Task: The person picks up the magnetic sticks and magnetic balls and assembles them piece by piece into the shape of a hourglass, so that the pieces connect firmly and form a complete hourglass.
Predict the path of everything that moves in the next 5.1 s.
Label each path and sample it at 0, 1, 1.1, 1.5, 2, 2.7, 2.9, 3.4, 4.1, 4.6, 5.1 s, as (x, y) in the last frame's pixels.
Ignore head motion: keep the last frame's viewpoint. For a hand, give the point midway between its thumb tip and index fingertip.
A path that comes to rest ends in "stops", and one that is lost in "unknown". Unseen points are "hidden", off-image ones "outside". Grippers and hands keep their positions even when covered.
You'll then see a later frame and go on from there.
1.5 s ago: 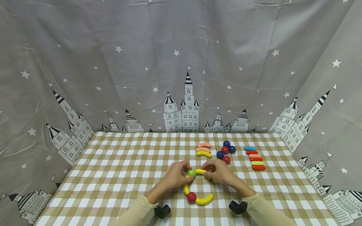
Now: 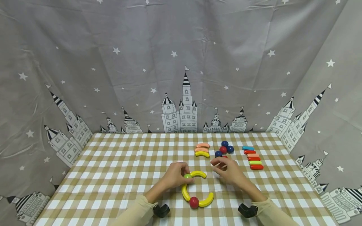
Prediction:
green magnetic ball: (188, 177) (188, 179) (188, 178) hidden hidden hidden hidden hidden hidden hidden (184, 185)
red magnetic ball: hidden (225, 160) (225, 160) (225, 161) (226, 163) (227, 165) (225, 167) (218, 172) (206, 176) (205, 175) (202, 175)
yellow curved magnetic stick: (199, 173) (198, 175) (197, 175) (198, 175) (197, 174) (196, 173) (196, 173) (195, 172) (195, 172) (194, 172) (191, 173)
left hand: (185, 177) (188, 175) (190, 174) (194, 175) (192, 173) (191, 172) (191, 172) (191, 172) (190, 171) (189, 172) (186, 173)
right hand: (205, 166) (216, 160) (216, 160) (216, 161) (219, 162) (219, 163) (217, 166) (210, 172) (198, 175) (197, 175) (194, 174)

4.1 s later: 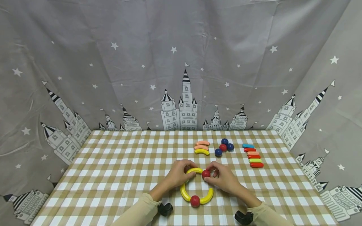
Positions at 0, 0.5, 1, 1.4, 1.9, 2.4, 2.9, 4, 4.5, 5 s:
green magnetic ball: hidden hidden (184, 183) (184, 183) hidden hidden hidden (184, 188) (192, 194) (191, 193)
red magnetic ball: (195, 201) (196, 202) (197, 202) (197, 202) (197, 202) (197, 202) (196, 202) (206, 196) (216, 192) (215, 192)
yellow curved magnetic stick: (195, 170) (194, 170) (191, 171) (190, 171) (192, 171) (192, 171) (193, 171) (192, 173) (192, 179) (191, 179)
yellow curved magnetic stick: (183, 191) (184, 193) (183, 195) (183, 195) (184, 195) (183, 195) (183, 195) (192, 198) (205, 201) (203, 200)
yellow curved magnetic stick: (208, 198) (209, 197) (208, 196) (208, 196) (208, 195) (208, 194) (207, 194) (214, 185) (217, 180) (217, 179)
right hand: (198, 173) (197, 173) (194, 172) (200, 176) (201, 187) (201, 190) (201, 188) (206, 177) (207, 172) (207, 173)

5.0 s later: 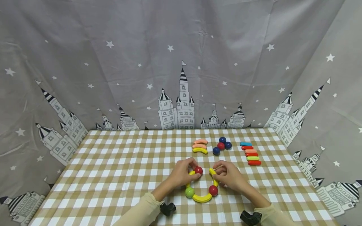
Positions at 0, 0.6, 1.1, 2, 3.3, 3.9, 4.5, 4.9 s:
green magnetic ball: (189, 192) (193, 193) (193, 193) (194, 193) (205, 186) stops
red magnetic ball: (213, 190) (216, 188) (215, 186) (215, 184) (213, 167) stops
yellow curved magnetic stick: (202, 199) (206, 198) (206, 197) (207, 195) (215, 179) stops
yellow curved magnetic stick: (215, 178) (212, 174) (209, 173) (208, 171) (201, 163) stops
left hand: (193, 171) (192, 169) (192, 169) (191, 169) (187, 167) stops
right hand: (205, 172) (201, 171) (199, 171) (200, 170) (205, 165) (205, 163) (220, 163) (236, 163)

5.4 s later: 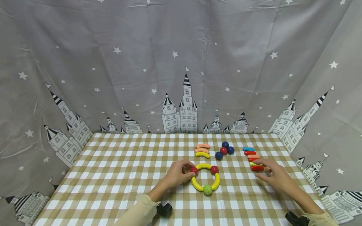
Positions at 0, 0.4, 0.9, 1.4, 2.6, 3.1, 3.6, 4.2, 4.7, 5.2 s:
red straight magnetic stick: (257, 168) (257, 168) (257, 170) (256, 170) (242, 164) (228, 161) (217, 162) stops
right hand: (247, 168) (247, 167) (247, 169) (246, 170) (233, 162) (221, 159) (210, 161) (208, 162) (211, 161) (229, 164)

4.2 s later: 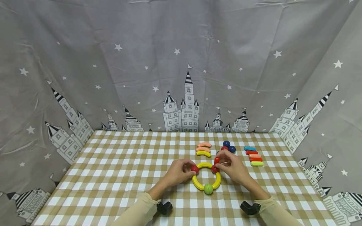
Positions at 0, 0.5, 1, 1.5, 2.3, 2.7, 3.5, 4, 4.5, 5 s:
lime green straight magnetic stick: (257, 163) (257, 163) (257, 163) (257, 163) (257, 165) (252, 166) (251, 166) (248, 168) (236, 170) (222, 176)
right hand: (209, 161) (212, 160) (231, 164) (245, 162) (246, 162) (243, 164) (242, 165) (239, 166) (228, 169) (214, 174)

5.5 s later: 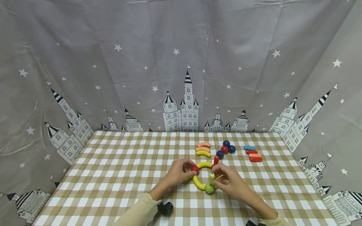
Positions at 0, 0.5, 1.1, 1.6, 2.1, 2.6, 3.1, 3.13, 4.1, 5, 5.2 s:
green magnetic ball: (209, 188) (209, 188) (209, 188) (209, 188) (209, 188) (209, 190) (214, 187) (215, 187) (219, 180) stops
red magnetic ball: hidden hidden hidden hidden hidden (215, 168) (209, 165) (208, 165) (202, 168) (202, 168) (200, 170)
red magnetic ball: (195, 170) (195, 170) (195, 170) (195, 171) (195, 170) (195, 170) (193, 176) (193, 177) (201, 190) (202, 191) (205, 194)
yellow curved magnetic stick: (197, 183) (197, 183) (197, 183) (197, 183) (197, 183) (197, 184) (201, 187) (201, 188) (213, 191) (214, 191) (217, 191)
yellow curved magnetic stick: (218, 179) (218, 179) (218, 179) (218, 179) (218, 179) (217, 175) (216, 171) (216, 170) (213, 169) stops
yellow curved magnetic stick: (205, 164) (205, 164) (205, 164) (205, 164) (205, 164) (204, 165) (198, 166) (198, 166) (195, 179) (195, 179) (196, 183)
red straight magnetic stick: (216, 160) (216, 160) (216, 160) (216, 160) (216, 160) (216, 161) (209, 158) (208, 158) (200, 163) (202, 163) (201, 166)
lime green straight magnetic stick: (212, 179) (210, 182) (210, 181) (210, 182) (210, 182) (210, 182) (214, 180) (215, 180) (221, 174) stops
left hand: (190, 169) (190, 169) (190, 169) (190, 169) (189, 169) (190, 169) (187, 176) (187, 177) (192, 166) (196, 165) (195, 168)
right hand: (204, 177) (202, 180) (202, 180) (202, 180) (202, 180) (202, 183) (206, 180) (207, 180) (212, 176) stops

